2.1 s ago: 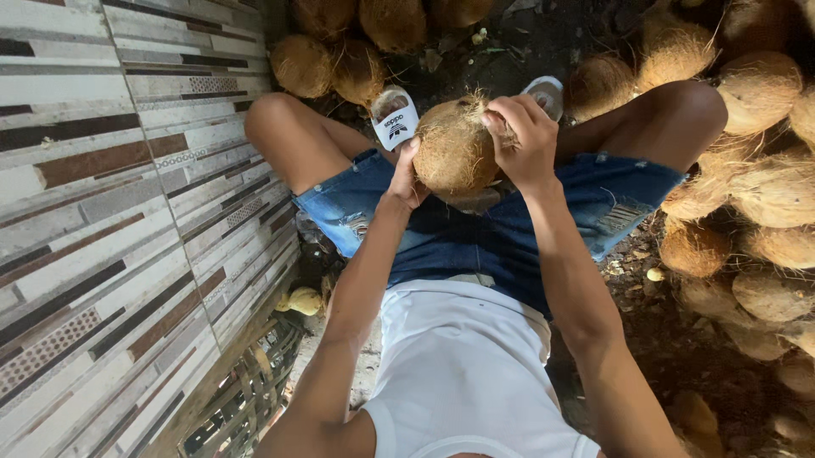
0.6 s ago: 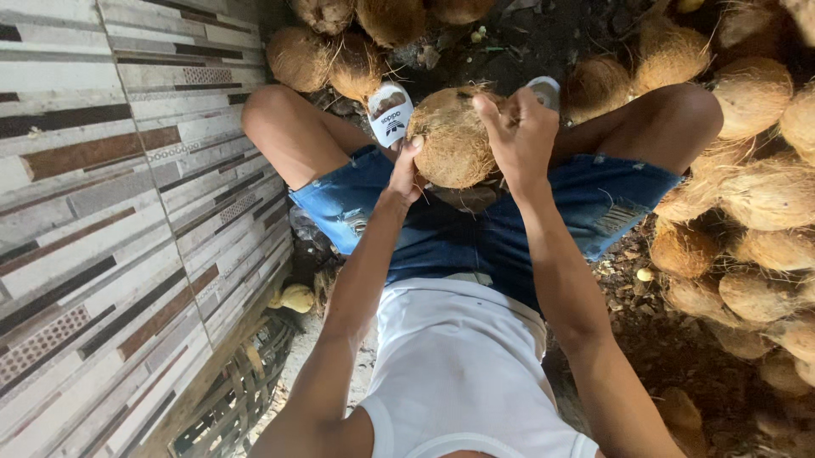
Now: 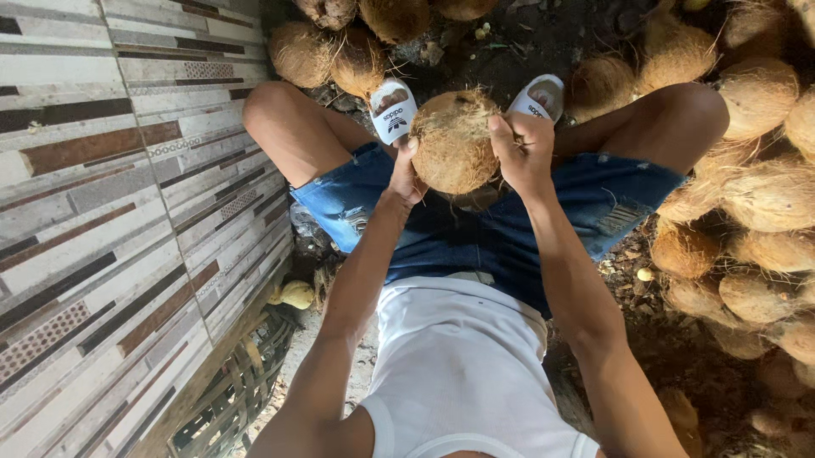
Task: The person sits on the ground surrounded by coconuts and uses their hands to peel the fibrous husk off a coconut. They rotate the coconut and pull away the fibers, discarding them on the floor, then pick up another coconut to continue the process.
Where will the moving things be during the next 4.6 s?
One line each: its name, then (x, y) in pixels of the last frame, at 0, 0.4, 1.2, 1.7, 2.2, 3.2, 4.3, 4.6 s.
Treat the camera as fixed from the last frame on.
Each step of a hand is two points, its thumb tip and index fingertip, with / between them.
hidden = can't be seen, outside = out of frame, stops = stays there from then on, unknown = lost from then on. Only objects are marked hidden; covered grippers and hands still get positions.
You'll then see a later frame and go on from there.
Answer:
clump of husk fibers: hidden (509, 121) (508, 124) (507, 126) (536, 120) (507, 132) (518, 110) (524, 109)
left hand: (417, 134)/(435, 124) (416, 130)/(437, 123) (396, 144)/(432, 124) (412, 134)/(435, 120) (423, 136)/(447, 132) (409, 145)/(440, 125) (415, 148)/(432, 123) (414, 150)/(435, 125)
right hand: (495, 116)/(500, 158) (483, 115)/(510, 150) (549, 101)/(543, 102) (475, 119)/(493, 126) (505, 116)/(504, 120) (510, 106)/(515, 134) (490, 104)/(492, 109) (498, 102)/(497, 109)

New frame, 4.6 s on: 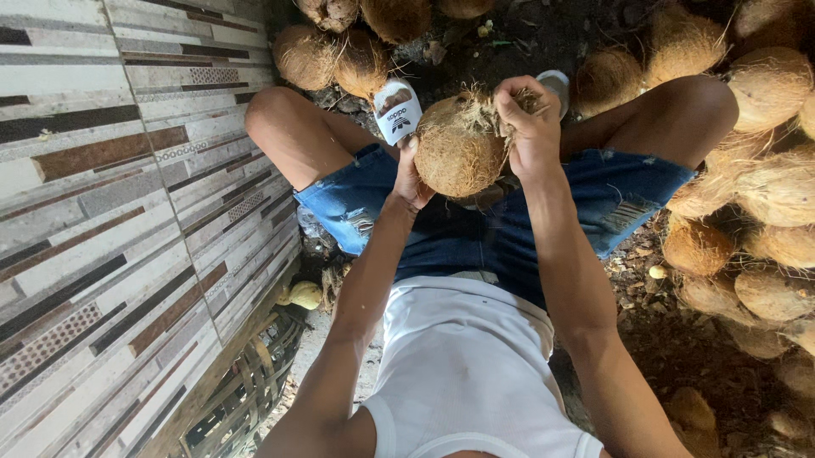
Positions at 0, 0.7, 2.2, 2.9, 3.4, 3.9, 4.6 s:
brown husked coconut: (458, 146) (463, 148) (454, 143) (449, 139) (448, 138) (449, 136) (445, 112)
clump of husk fibers: (525, 104) (524, 125) (511, 104) (525, 107) (525, 107) (547, 116) (508, 116)
left hand: (416, 147)/(437, 123) (420, 147)/(444, 127) (409, 133)/(435, 119) (398, 140)/(439, 121) (395, 140)/(431, 120) (397, 141)/(435, 118) (396, 108)/(428, 96)
right hand: (498, 98)/(497, 105) (533, 102)/(528, 111) (494, 105)/(508, 133) (542, 89)/(535, 123) (539, 85)/(524, 97) (571, 81)/(553, 102) (490, 121)/(512, 150)

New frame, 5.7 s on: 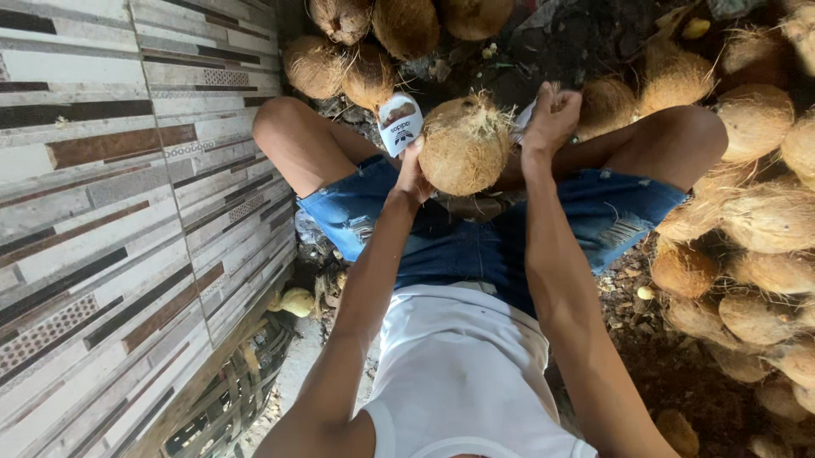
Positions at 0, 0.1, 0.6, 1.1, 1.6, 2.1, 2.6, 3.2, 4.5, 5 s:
brown husked coconut: (462, 145) (462, 141) (459, 142) (436, 126) (441, 130) (445, 131) (443, 131) (441, 127) (424, 113) (432, 125)
clump of husk fibers: (556, 99) (559, 100) (515, 125) (515, 131) (514, 138) (513, 143) (516, 145) (495, 138) (512, 159) (531, 100)
left hand: (424, 143)/(443, 128) (420, 141)/(444, 125) (418, 127)/(443, 124) (386, 122)/(426, 113) (389, 125)/(429, 117) (395, 121)/(429, 114) (392, 123)/(429, 118) (389, 119)/(429, 111) (366, 111)/(404, 94) (381, 120)/(414, 110)
right hand: (550, 80)/(554, 94) (546, 84)/(545, 97) (484, 123)/(495, 113) (490, 141)/(503, 124) (489, 147)/(494, 161) (496, 134)/(505, 145) (505, 146)/(489, 130) (493, 146)/(496, 126) (511, 166)/(516, 151) (517, 100)/(547, 71)

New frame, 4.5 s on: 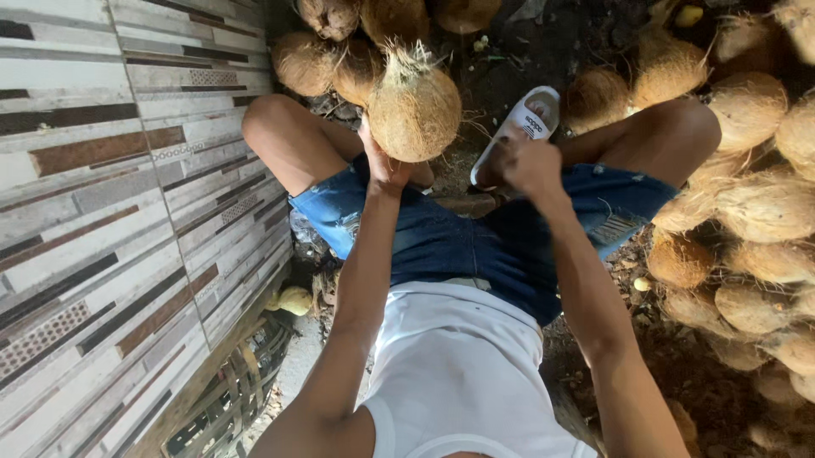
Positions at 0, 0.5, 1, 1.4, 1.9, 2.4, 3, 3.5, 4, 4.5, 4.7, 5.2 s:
brown husked coconut: (414, 112) (423, 123) (432, 128) (435, 140) (435, 139) (444, 137) (455, 150) (457, 155) (454, 154) stops
clump of husk fibers: (504, 155) (522, 95) (481, 37) outside outside hidden hidden hidden hidden hidden hidden hidden
left hand: (355, 111)/(393, 93) (371, 120)/(404, 109) (382, 115)/(414, 112) (392, 134)/(421, 126) (389, 129)/(419, 123) (390, 121)/(421, 120) (414, 139)/(441, 134) (418, 141)/(445, 139) (415, 143)/(441, 141) (417, 143)/(444, 140) (418, 142)/(442, 137) (411, 137)/(436, 132)
right hand: (504, 162)/(509, 147) (507, 96)/(536, 65) (468, 42)/(490, 56) outside outside (496, 30)/(474, 30) (474, 115)/(481, 107) (489, 110)/(494, 113) (477, 118)/(484, 126) (495, 113)/(497, 123) (492, 108)/(493, 120) (474, 118)/(482, 113)

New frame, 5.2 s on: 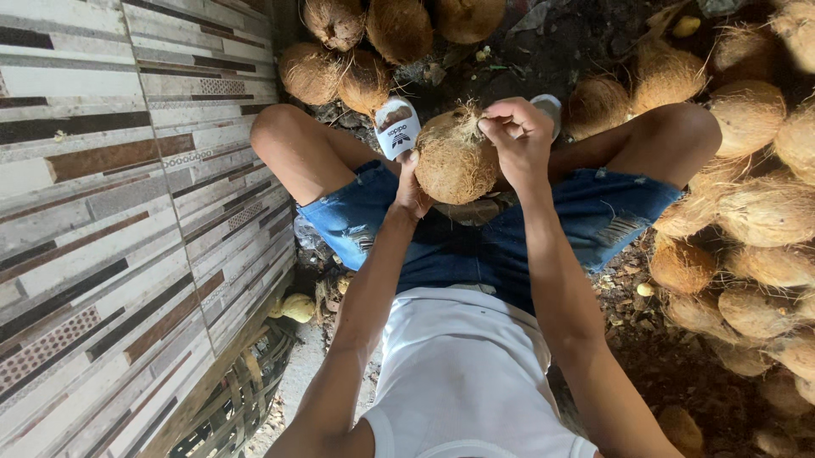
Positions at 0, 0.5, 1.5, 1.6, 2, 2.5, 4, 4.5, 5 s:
clump of husk fibers: hidden hidden (578, 97) (560, 85) hidden hidden hidden (517, 113) (512, 119)
left hand: (416, 143)/(440, 139) (413, 144)/(444, 139) (402, 150)/(436, 133) (401, 152)/(439, 134) (410, 146)/(460, 145) (421, 167)/(434, 141) (415, 150)/(451, 144) (417, 151)/(451, 144) (415, 145)/(445, 139)
right hand: (480, 125)/(488, 120) (506, 111)/(500, 115) (557, 107)/(565, 93) (544, 100)/(570, 60) (495, 114)/(483, 115) (496, 95)/(496, 117) (497, 110)/(496, 120) (498, 109)/(499, 112) (486, 124)/(494, 114)

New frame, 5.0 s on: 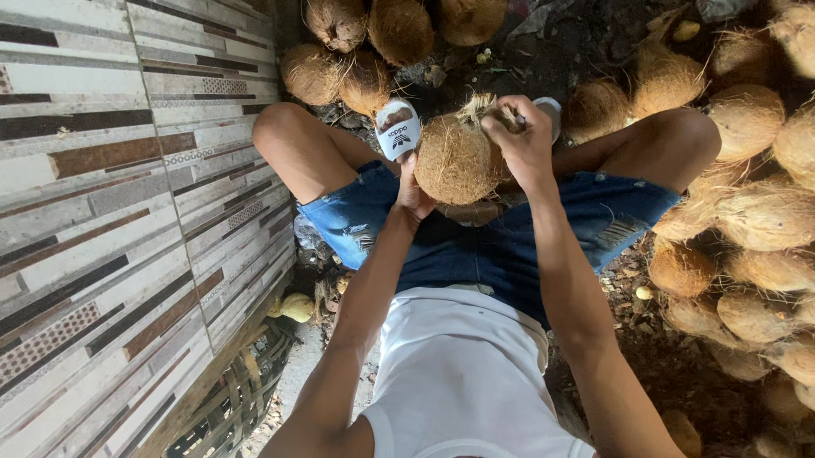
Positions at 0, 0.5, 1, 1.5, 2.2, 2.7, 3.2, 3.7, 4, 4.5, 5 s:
left hand: (414, 145)/(445, 139) (414, 141)/(443, 139) (421, 157)/(444, 142) (421, 159)/(446, 144) (418, 144)/(451, 146) (422, 150)/(451, 150) (417, 151)/(450, 147) (407, 140)/(440, 137) (398, 142)/(436, 136) (398, 140)/(453, 142) (389, 146)/(431, 138)
right hand: (485, 125)/(494, 115) (500, 100)/(494, 112) (491, 119)/(498, 114) (490, 120)/(494, 101) (513, 115)/(514, 118) (494, 114)/(501, 127) (530, 108)/(520, 108) (507, 117)/(507, 126) (507, 122)/(519, 125) (501, 127)/(487, 114) (505, 133)/(491, 122)

